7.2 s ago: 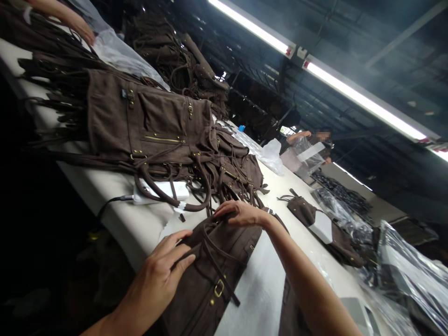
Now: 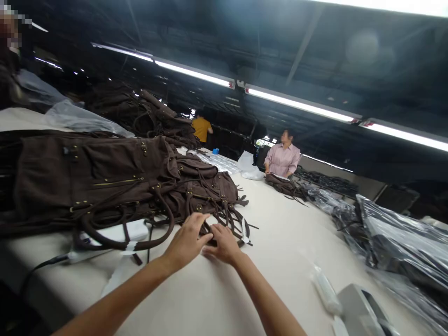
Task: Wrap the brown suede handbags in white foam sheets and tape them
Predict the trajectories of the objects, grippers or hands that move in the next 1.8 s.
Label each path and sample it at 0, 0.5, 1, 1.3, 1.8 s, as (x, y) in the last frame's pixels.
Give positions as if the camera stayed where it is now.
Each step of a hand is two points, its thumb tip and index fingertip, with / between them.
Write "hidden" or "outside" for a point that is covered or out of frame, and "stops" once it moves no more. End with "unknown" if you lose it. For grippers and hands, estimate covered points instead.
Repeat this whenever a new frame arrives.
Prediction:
brown suede handbag: (206, 194) (208, 196) (226, 204) (223, 203) (227, 204)
left hand: (208, 231)/(209, 216) (187, 239)/(195, 223) (189, 240)/(193, 227) (189, 238)/(193, 228) (194, 233)/(192, 227)
right hand: (204, 245)/(209, 227) (260, 213)/(256, 213) (275, 241)/(265, 224) (228, 225)/(228, 207) (253, 207)/(255, 208)

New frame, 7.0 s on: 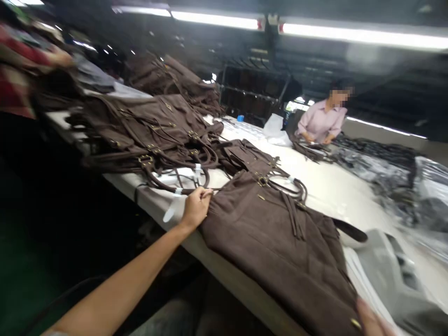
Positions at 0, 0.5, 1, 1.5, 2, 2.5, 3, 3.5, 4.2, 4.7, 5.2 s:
brown suede handbag: (277, 245) (264, 249) (263, 247) (258, 236) (267, 225) (271, 227) (274, 234) (275, 223) (271, 235) (279, 233) (282, 239)
left hand: (210, 188)/(207, 199) (204, 208)/(199, 208) (212, 198)/(206, 200) (209, 192)/(202, 192) (227, 198)/(221, 181) (241, 219)/(230, 211) (232, 223)/(230, 219) (231, 205)/(240, 211) (218, 236)/(229, 217) (230, 215)/(232, 216) (227, 213)/(230, 214)
right hand: (351, 288)/(353, 281) (384, 314)/(385, 321) (377, 324)/(385, 321) (267, 303)/(291, 261) (291, 249)/(306, 263) (294, 249)/(312, 253) (307, 258)/(323, 261) (330, 284)/(315, 262) (337, 285)/(322, 266) (292, 269)/(276, 248) (236, 240)/(232, 237)

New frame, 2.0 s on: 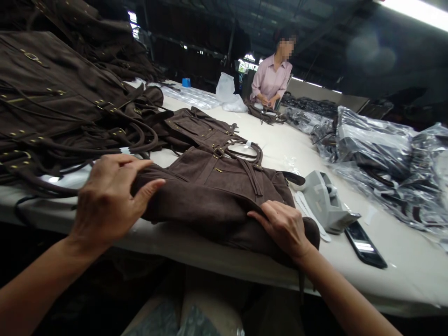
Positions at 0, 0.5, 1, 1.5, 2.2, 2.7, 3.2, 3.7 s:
brown suede handbag: (224, 198) (230, 198) (235, 203) (234, 192) (232, 204) (240, 200) (243, 205) (247, 206)
left hand: (166, 182)/(154, 162) (197, 199)/(183, 195) (187, 207)/(184, 204) (182, 188)/(196, 191) (170, 229)/(183, 201) (183, 199)/(187, 199) (179, 198)/(184, 198) (176, 201)/(184, 202)
right hand: (251, 213)/(265, 219) (254, 211)/(270, 207) (266, 214)/(279, 211) (285, 227)/(273, 214) (290, 225)/(278, 215) (252, 233)/(233, 220) (195, 223)/(192, 221) (189, 232)/(180, 220)

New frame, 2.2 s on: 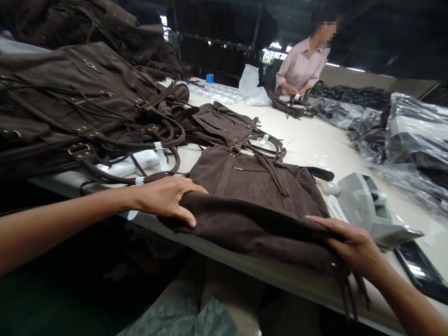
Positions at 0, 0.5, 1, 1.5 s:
brown suede handbag: (255, 203) (264, 200) (268, 205) (273, 207)
left hand: (195, 221)/(207, 196) (207, 194)/(210, 194) (204, 192)/(208, 193) (201, 195)/(208, 197)
right hand: (321, 233)/(307, 220) (280, 238)/(260, 222) (218, 219)/(215, 215) (213, 227)/(204, 214)

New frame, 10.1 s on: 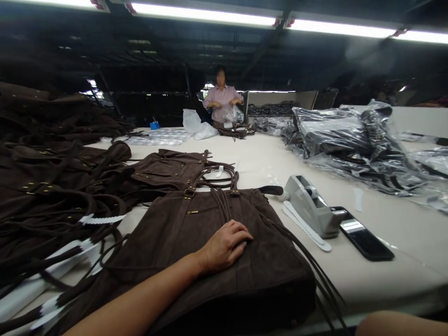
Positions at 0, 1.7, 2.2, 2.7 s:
brown suede handbag: (210, 252) (210, 258) (199, 251) (190, 256)
left hand: (245, 243)/(253, 240) (245, 244)/(253, 240) (246, 249)/(253, 247) (255, 275)/(263, 257)

